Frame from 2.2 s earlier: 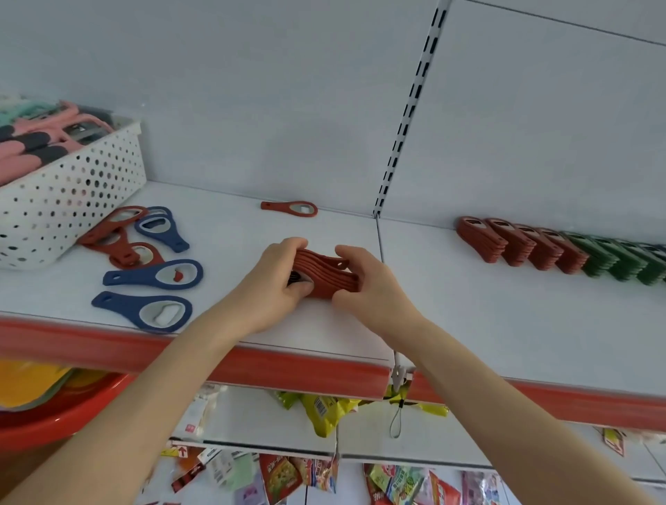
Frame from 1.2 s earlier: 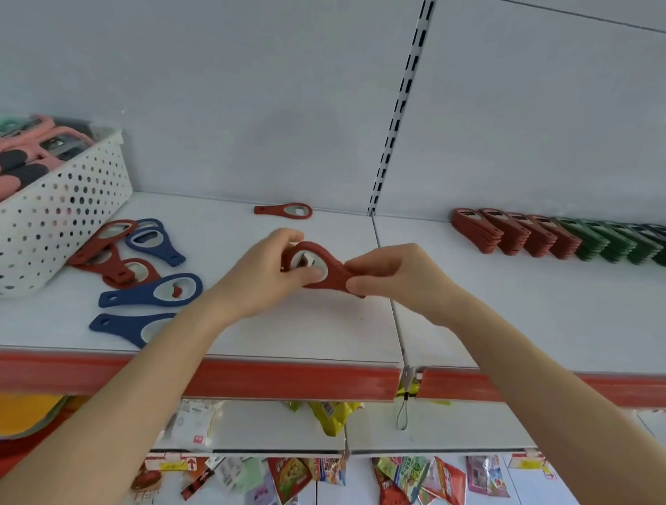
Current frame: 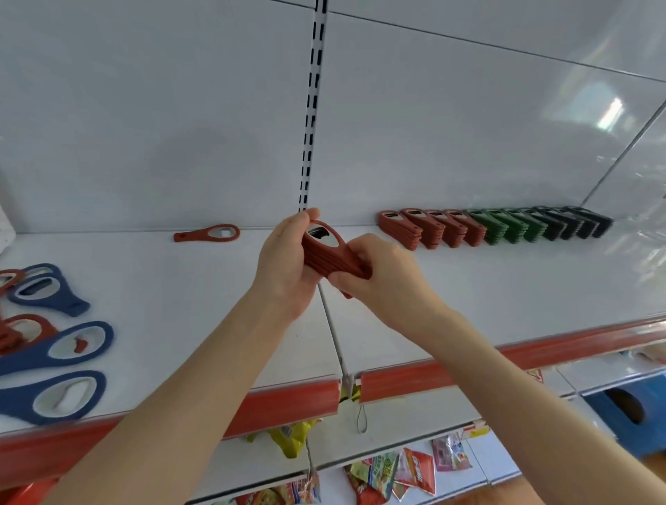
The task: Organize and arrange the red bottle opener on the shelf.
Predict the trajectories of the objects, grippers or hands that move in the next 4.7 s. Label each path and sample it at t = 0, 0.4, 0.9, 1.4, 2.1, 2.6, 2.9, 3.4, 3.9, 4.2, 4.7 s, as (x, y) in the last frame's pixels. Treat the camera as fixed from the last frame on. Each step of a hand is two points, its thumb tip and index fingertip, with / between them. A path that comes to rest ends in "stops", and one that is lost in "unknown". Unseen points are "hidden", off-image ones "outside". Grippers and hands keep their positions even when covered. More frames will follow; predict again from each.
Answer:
stack of red bottle openers: (332, 255) (360, 253) (383, 244) (378, 233) (373, 226) (372, 225) (373, 226) stops
left hand: (311, 216)/(322, 212) (345, 217)/(355, 220) (350, 279)/(333, 268) (354, 283)/(334, 267) (354, 284)/(334, 266) (354, 280)/(336, 266) (355, 284)/(334, 266) (354, 284)/(334, 266) (355, 283)/(335, 263) (363, 280)/(338, 264) (273, 288)/(259, 273)
right hand: (331, 271)/(338, 260) (359, 269)/(366, 266) (395, 254)/(398, 254) (391, 249)/(395, 244) (384, 238)/(394, 227) (385, 235)/(390, 233) (387, 242)/(390, 227) (386, 244)/(392, 227) (382, 244)/(387, 222) (385, 230)/(387, 239) (278, 231)/(279, 223)

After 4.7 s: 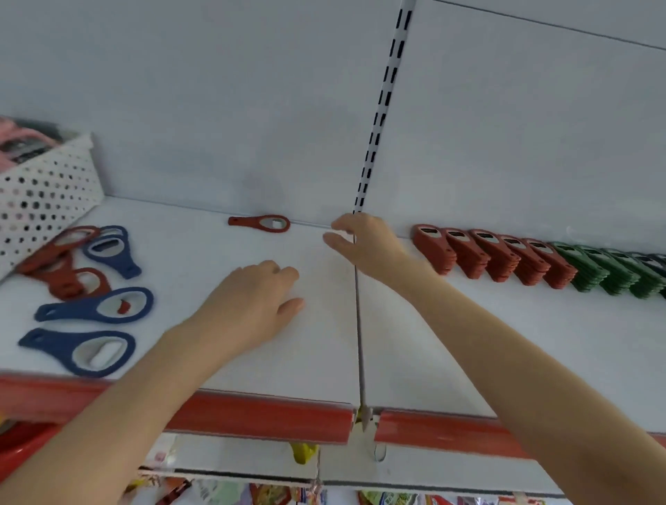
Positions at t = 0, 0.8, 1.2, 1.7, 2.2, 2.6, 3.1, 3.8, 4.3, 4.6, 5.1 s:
red bottle opener: (261, 223) (251, 234) (85, 256) outside outside outside outside outside outside hidden hidden
red bottle opener: (54, 275) (54, 275) (54, 271) (55, 266) outside outside outside outside outside hidden hidden
red bottle opener: (85, 283) (85, 283) (85, 283) (85, 283) (93, 281) (100, 279) (63, 252) outside (30, 271) hidden hidden
red bottle opener: (60, 247) (60, 247) (60, 247) (60, 247) (60, 247) (60, 247) (60, 247) (78, 232) (18, 221) (110, 266) (327, 271)
blue bottle opener: (98, 306) (98, 306) (98, 306) (98, 306) (98, 306) (98, 306) (58, 297) (92, 336) stops
left hand: (306, 291)/(298, 272) (173, 272)/(172, 254) (79, 254)/(102, 252) outside outside/(29, 272) outside outside outside outside/(5, 227) (110, 238)/(125, 219) (325, 246)/(318, 218)
right hand: (325, 231)/(330, 223) (259, 234)/(260, 226) (117, 260)/(115, 244) (79, 277)/(95, 276) (35, 295)/(20, 292) (64, 288)/(110, 278) outside/(34, 213) (80, 249)/(96, 237) (58, 265)/(24, 254) (121, 285)/(117, 272) (344, 298)/(341, 280)

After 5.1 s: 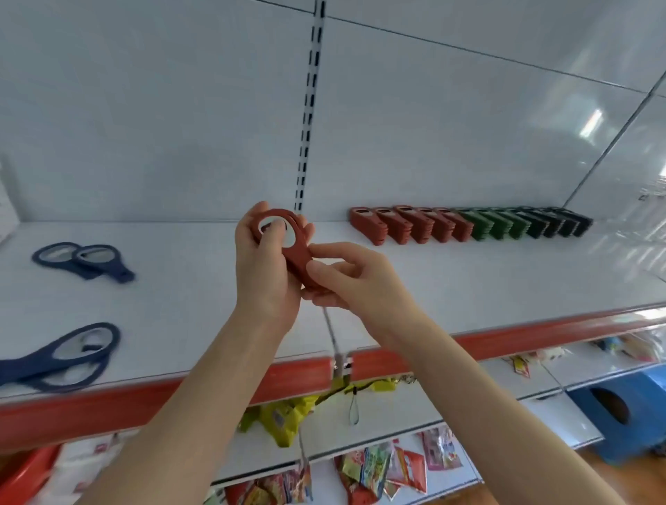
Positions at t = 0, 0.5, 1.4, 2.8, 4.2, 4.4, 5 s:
red bottle opener: (290, 246) (397, 270) (403, 275) (354, 245) (342, 222) stops
left hand: (284, 226)/(274, 202) (384, 262)/(379, 243) (389, 264)/(386, 244) (344, 219)/(353, 219) (321, 267)/(315, 255) stops
right hand: (309, 263)/(303, 250) (416, 277)/(404, 262) (420, 278)/(403, 258) (358, 259)/(357, 263) (359, 240)/(352, 240) (361, 231)/(360, 235) (369, 204)/(371, 217)

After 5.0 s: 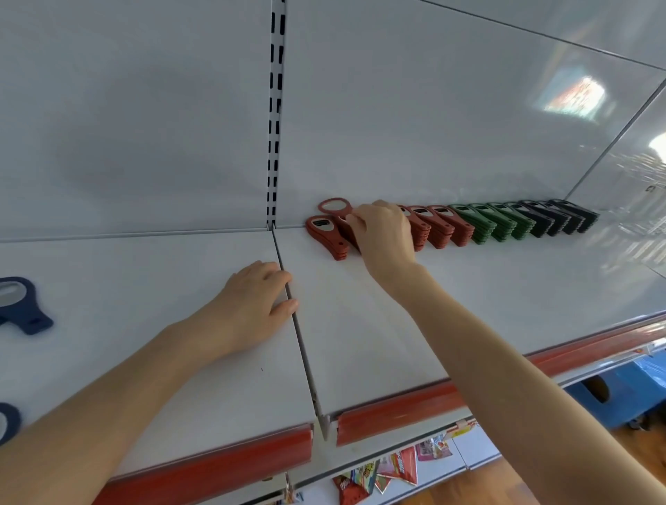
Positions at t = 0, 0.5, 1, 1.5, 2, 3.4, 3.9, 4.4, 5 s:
red bottle opener: (339, 209) (323, 226) (324, 227) (323, 226) (327, 229) (327, 229) (327, 229) hidden hidden
left hand: (296, 303)/(289, 276) (297, 302)/(291, 275) (298, 302)/(291, 276) (297, 303)/(291, 276) (297, 304)/(290, 276) (297, 303)/(290, 275) (305, 302)/(297, 271) (280, 305)/(259, 271) outside
right hand: (356, 210)/(359, 225) (336, 237)/(341, 240) (343, 246)/(341, 236) (336, 247)/(339, 234) (357, 230)/(366, 234) (367, 236)/(369, 234) (366, 236)/(370, 239) (307, 236)/(317, 243) outside

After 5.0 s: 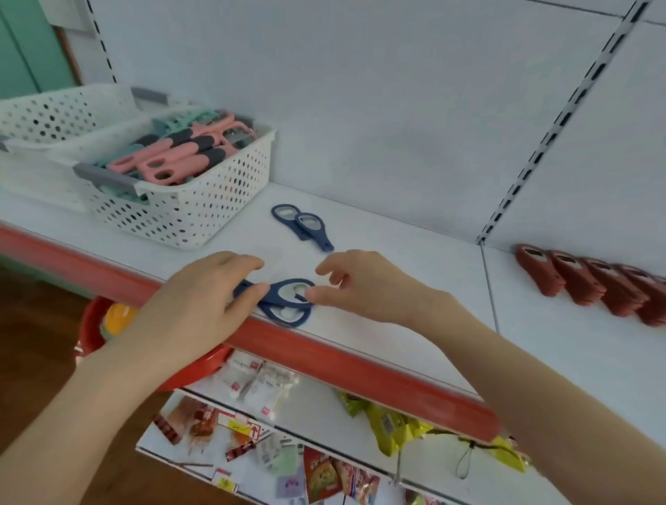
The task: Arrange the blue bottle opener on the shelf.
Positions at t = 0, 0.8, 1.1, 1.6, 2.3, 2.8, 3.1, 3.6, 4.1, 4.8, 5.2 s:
blue bottle opener: (278, 293) (246, 225) (255, 218) (259, 248) (243, 238) (225, 239) (228, 247) hidden hidden hidden hidden
blue bottle opener: (284, 313) (268, 299) (291, 290) (286, 253) (249, 235) (229, 243) (232, 251) hidden hidden hidden hidden
blue bottle opener: (314, 230) (314, 230) (314, 230) (314, 230) (314, 207) (253, 221) (258, 231) (344, 231) hidden hidden hidden
blue bottle opener: (289, 219) (289, 219) (289, 219) (289, 219) (289, 219) (292, 218) (305, 216) (340, 217) (400, 279) (416, 298) (412, 292)
left hand: (269, 277)/(271, 243) (264, 234)/(258, 229) (273, 226)/(277, 205) (295, 223)/(310, 223) (266, 218)/(271, 203) (248, 213)/(256, 196) (250, 222)/(256, 199) (337, 196)/(337, 187) (401, 269)/(404, 244) (404, 278)/(407, 267) (405, 263)/(404, 261)
right hand: (302, 288)/(314, 270) (272, 297)/(299, 284) (294, 290)/(313, 287) (301, 234)/(300, 229) (322, 228)/(321, 232) (291, 225)/(303, 224) (310, 230)/(310, 234) (350, 234)/(357, 225) (424, 291)/(415, 267) (440, 311)/(425, 283) (440, 304)/(421, 286)

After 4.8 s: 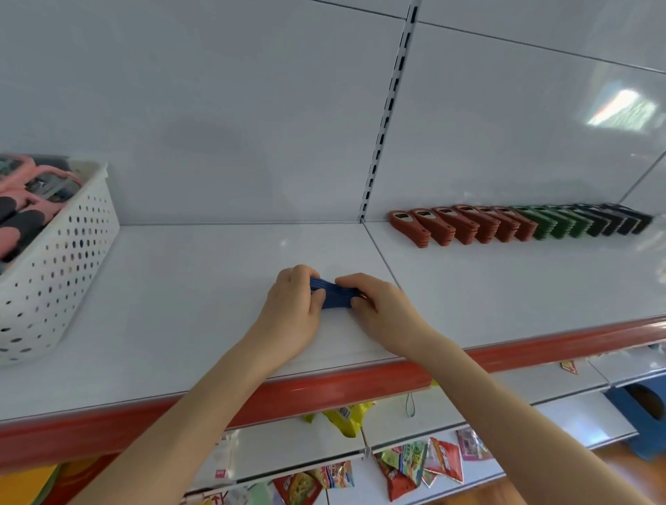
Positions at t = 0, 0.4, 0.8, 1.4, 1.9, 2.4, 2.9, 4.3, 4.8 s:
blue bottle opener: (332, 294) (329, 290) (328, 269) (335, 261) (362, 259) (393, 236) (390, 233) (386, 224) (383, 223)
left hand: (317, 281)/(314, 269) (313, 267)/(311, 265) (313, 233)/(318, 243) (312, 232)/(325, 222) (345, 226)/(354, 228) (342, 287)/(326, 276) (343, 287)/(327, 273) (341, 288)/(325, 271) (335, 273)/(312, 266)
right hand: (357, 296)/(335, 276) (355, 292)/(334, 282) (355, 282)/(348, 273) (338, 277)/(334, 265) (365, 275)/(361, 260) (405, 245)/(404, 239) (402, 248)/(398, 244) (397, 238)/(395, 244) (359, 215)/(359, 208)

